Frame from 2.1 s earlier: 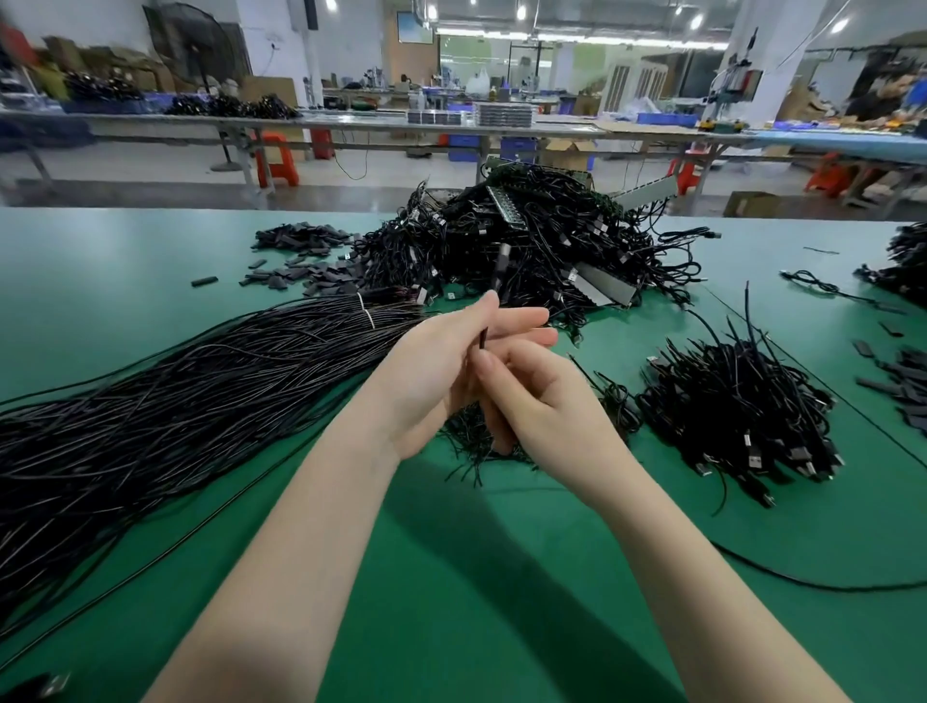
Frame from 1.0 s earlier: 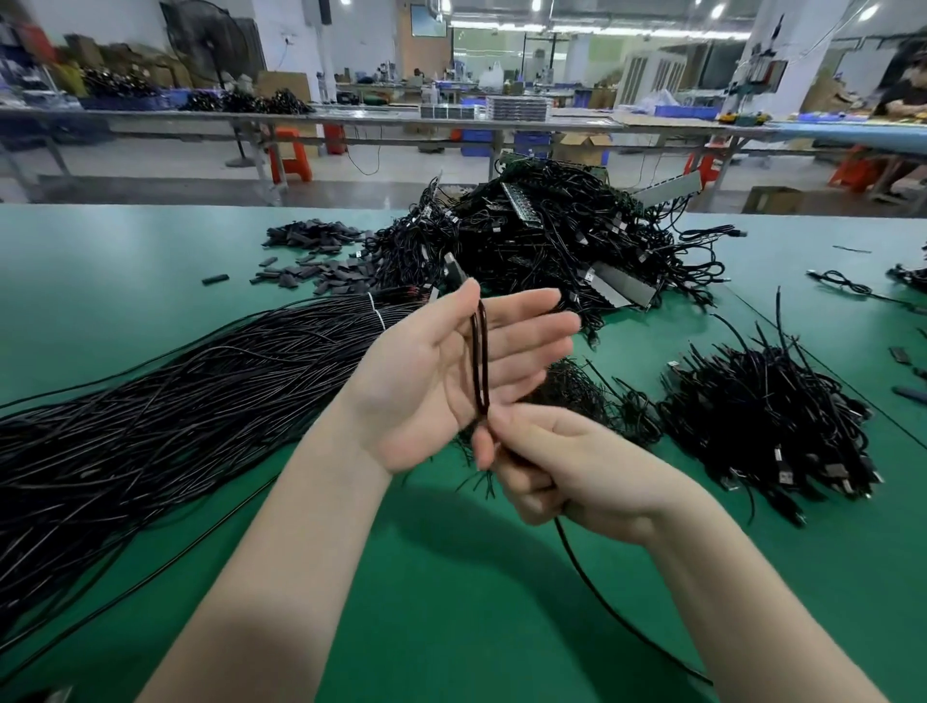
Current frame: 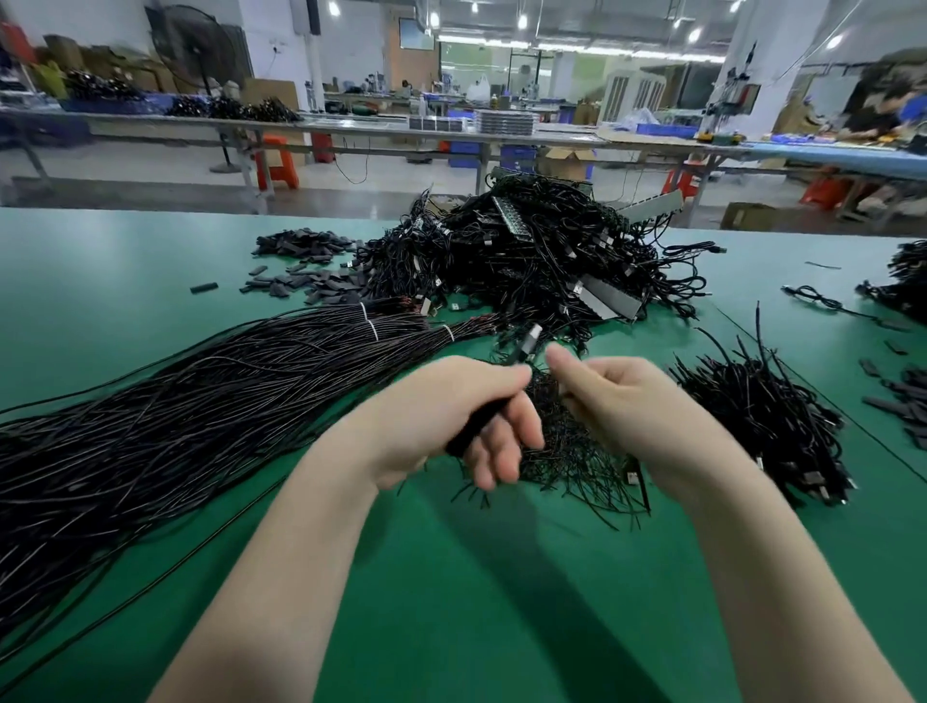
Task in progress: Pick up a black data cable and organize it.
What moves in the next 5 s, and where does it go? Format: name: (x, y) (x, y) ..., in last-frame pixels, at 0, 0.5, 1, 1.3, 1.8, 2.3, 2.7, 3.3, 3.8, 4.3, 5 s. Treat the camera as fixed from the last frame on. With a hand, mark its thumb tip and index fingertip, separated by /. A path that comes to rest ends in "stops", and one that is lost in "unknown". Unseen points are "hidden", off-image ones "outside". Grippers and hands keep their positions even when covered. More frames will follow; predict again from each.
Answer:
black USB data cable: (482, 416) (473, 342) (477, 369) (509, 383) (514, 388) (546, 386) (535, 464) (413, 304) (375, 287) (419, 302) (531, 351)
left hand: (531, 366)/(540, 450) (474, 285)/(549, 310) (488, 296)/(515, 321) (531, 328)/(545, 361) (522, 341)/(532, 381) (480, 345)/(474, 295) (550, 461)/(535, 451) (413, 313)/(427, 344) (376, 286)/(400, 306) (421, 307)/(438, 334) (526, 363)/(532, 398)
right hand: (540, 345)/(575, 410) (494, 362)/(467, 400) (482, 401)/(469, 418) (488, 390)/(507, 407) (488, 391)/(499, 399) (543, 388)/(551, 430) (528, 468)/(554, 499) (550, 447)/(566, 434) (588, 451)/(587, 431) (610, 437)/(622, 428) (550, 348)/(558, 342)

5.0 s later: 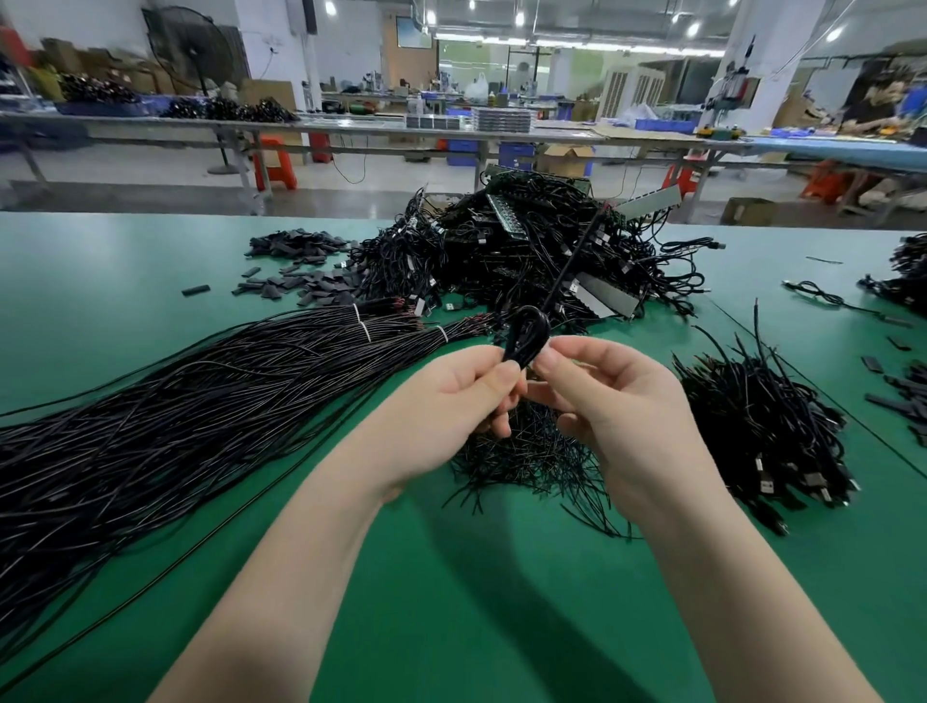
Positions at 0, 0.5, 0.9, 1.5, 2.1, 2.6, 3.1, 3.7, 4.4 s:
black USB data cable: (519, 354) (520, 351) (514, 369) (537, 423) (536, 415) (529, 431) (554, 349) (576, 358) (564, 351)
black twist tie: (527, 377) (529, 371) (518, 383) (531, 446) (536, 418) (556, 413) (554, 343) (575, 336) (568, 333)
left hand: (514, 366)/(520, 402) (515, 359)/(527, 390) (507, 375)/(524, 405) (529, 429)/(532, 466) (543, 430)/(530, 459) (556, 426)/(573, 457) (565, 356)/(572, 398) (584, 357)/(604, 343) (574, 339)/(575, 315)
right hand: (537, 350)/(546, 344) (538, 365)/(536, 357) (560, 411)/(559, 317) (510, 474)/(511, 387) (522, 452)/(531, 404) (549, 416)/(557, 410) (572, 320)/(579, 345) (586, 321)/(596, 334) (575, 319)/(589, 351)

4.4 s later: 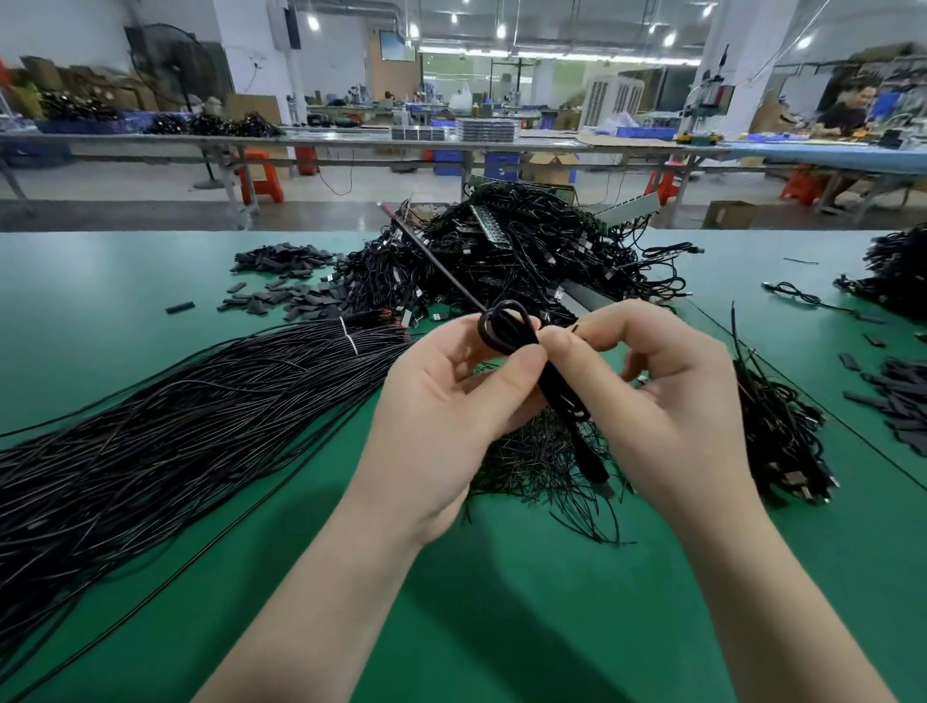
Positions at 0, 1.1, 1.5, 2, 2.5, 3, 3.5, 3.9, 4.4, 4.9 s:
black USB data cable: (539, 362) (510, 348) (489, 394) (520, 342) (512, 357) (496, 384) (509, 369) (489, 358) (484, 368) (488, 366)
black twist tie: (542, 345) (533, 363) (517, 391) (538, 357) (523, 354) (510, 373) (514, 379) (506, 362) stops
left hand: (548, 351)/(549, 327) (505, 346)/(553, 426) (515, 378)/(541, 418) (536, 373)/(545, 338) (527, 360)/(530, 344) (515, 379)/(525, 380) (509, 393)/(521, 362) (505, 370)/(507, 339) (507, 364)/(498, 351) (503, 369)/(493, 362)
right hand: (548, 331)/(563, 362) (540, 360)/(551, 367) (521, 372)/(535, 384) (548, 335)/(562, 370) (527, 337)/(534, 382) (530, 366)/(532, 367) (522, 382)/(518, 396) (517, 367)/(513, 366) (541, 348)/(542, 363) (530, 353)/(532, 364)

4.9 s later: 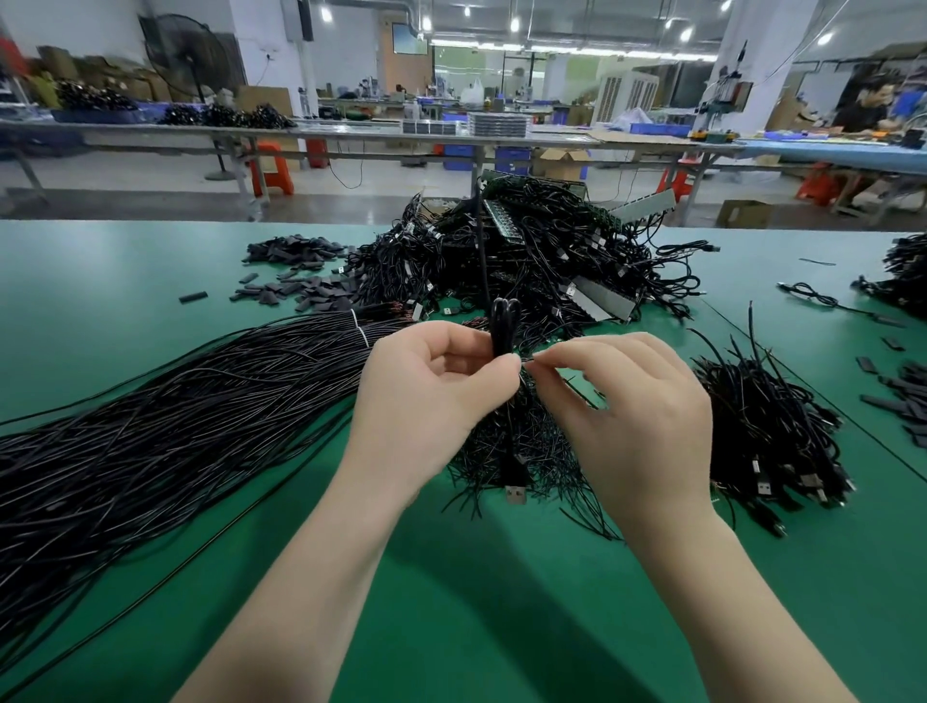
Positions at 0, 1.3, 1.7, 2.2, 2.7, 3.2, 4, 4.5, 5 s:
black USB data cable: (505, 359) (509, 362) (520, 370) (520, 377) (539, 373) (528, 363) (540, 351) (535, 347) (526, 354)
black twist tie: (524, 362) (530, 361) (539, 365) (534, 377) (553, 364) (543, 368) (555, 335) (544, 357) (544, 357)
left hand: (520, 363)/(511, 356) (544, 371)/(529, 366) (553, 369)/(548, 367) (535, 386)/(546, 380) (504, 348)/(542, 350) (550, 380)/(559, 360) (522, 351)/(567, 325) (544, 365)/(550, 328) (501, 337)/(544, 343)
right hand: (548, 347)/(550, 359) (545, 353)/(544, 353) (552, 352)/(544, 352) (546, 360)/(551, 384) (547, 349)/(554, 375) (551, 358)/(552, 383) (558, 340)/(543, 366) (551, 344)/(554, 381) (528, 352)/(544, 378)

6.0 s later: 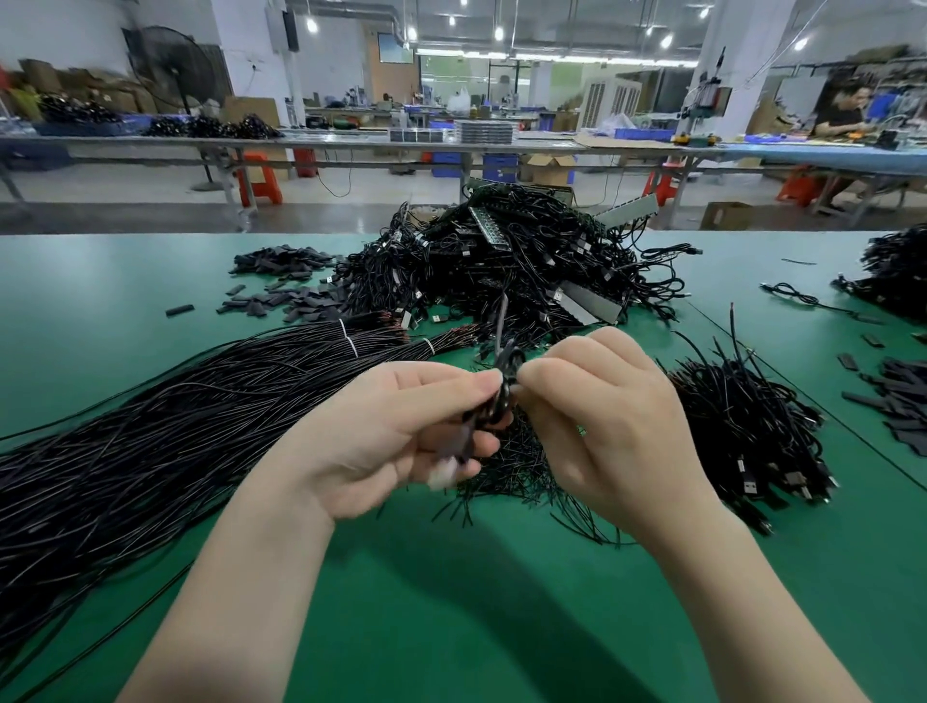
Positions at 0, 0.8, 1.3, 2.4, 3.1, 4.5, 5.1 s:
black USB data cable: (500, 391) (491, 370) (509, 374) (551, 342) (749, 399) hidden hidden
left hand: (511, 390)/(520, 405) (499, 380)/(488, 351) (507, 388)/(517, 371) (541, 402)/(522, 339) (448, 358)/(466, 348) (262, 332)/(267, 338) (363, 456)/(371, 444)
right hand: (530, 374)/(528, 387) (511, 360)/(502, 379) (512, 364)/(499, 364) (549, 342)/(530, 350) (739, 378)/(759, 371) (544, 483)/(530, 467) (404, 462)/(402, 433)

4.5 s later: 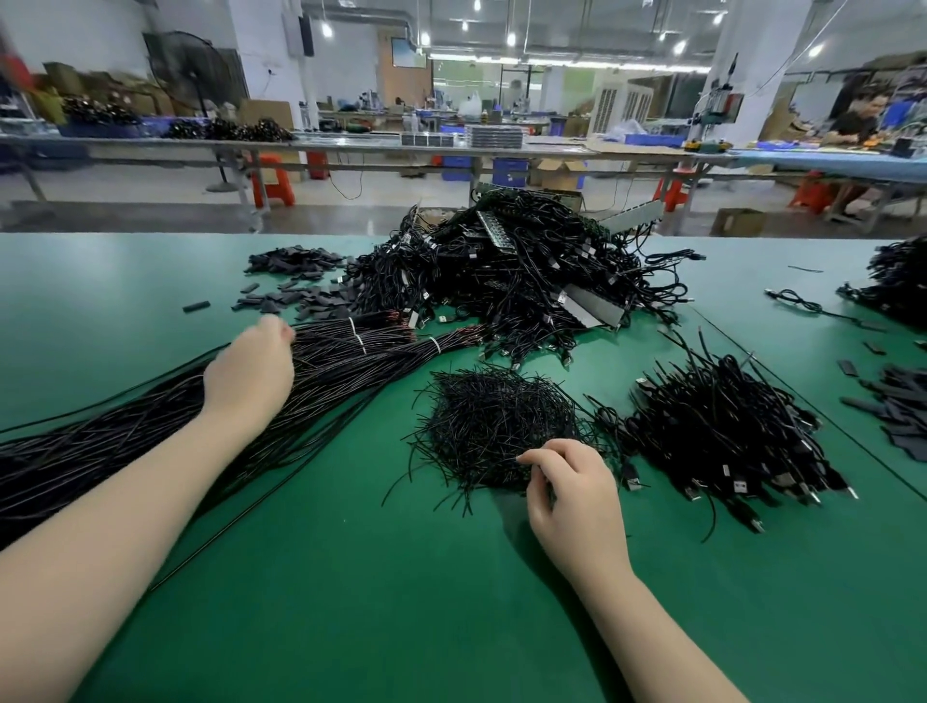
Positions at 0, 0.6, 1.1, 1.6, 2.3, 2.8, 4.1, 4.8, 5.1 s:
black USB data cable: hidden (380, 449) (453, 303) (539, 498) (487, 338) (447, 394) (477, 355) (477, 365) (431, 346)
left hand: (276, 328)/(280, 333) (369, 444)/(377, 433) (220, 424)/(210, 427) (393, 389)/(406, 388) (454, 284)/(518, 308) (457, 285)/(514, 314) (463, 287)/(523, 301) (488, 327)/(521, 359) (435, 268)/(491, 291)
right hand: (542, 478)/(528, 461) (408, 452)/(406, 424) (585, 226)/(604, 237) (685, 541)/(694, 516) (486, 354)/(474, 389) (438, 425)/(416, 441) (486, 388)/(463, 422) (531, 356)/(491, 366) (448, 419)/(449, 477)

